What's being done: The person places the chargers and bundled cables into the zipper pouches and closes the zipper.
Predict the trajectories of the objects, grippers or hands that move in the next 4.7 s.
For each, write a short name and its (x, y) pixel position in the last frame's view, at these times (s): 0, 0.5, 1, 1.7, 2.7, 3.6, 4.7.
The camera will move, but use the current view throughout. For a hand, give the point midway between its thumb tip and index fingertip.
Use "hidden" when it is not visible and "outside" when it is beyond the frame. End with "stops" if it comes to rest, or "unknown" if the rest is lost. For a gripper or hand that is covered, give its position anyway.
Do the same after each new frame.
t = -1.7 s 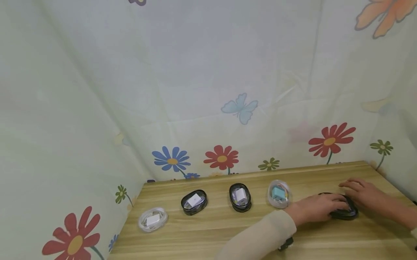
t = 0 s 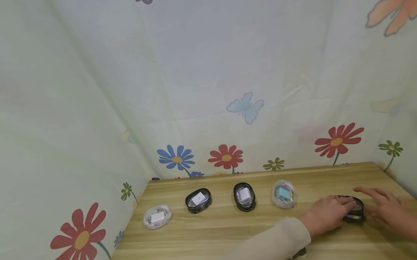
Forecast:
black oval zipper pouch with clear top: (347, 208) (343, 206) (339, 203) (343, 204) (346, 208) stops
right hand: (353, 217) (353, 209) (346, 212) (345, 198) (352, 219) (349, 199) (354, 214)

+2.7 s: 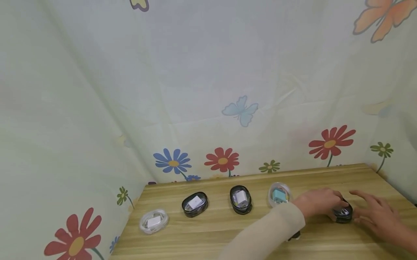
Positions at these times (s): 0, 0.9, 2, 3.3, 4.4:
right hand: (346, 219) (343, 199) (349, 214) (346, 213) (343, 216)

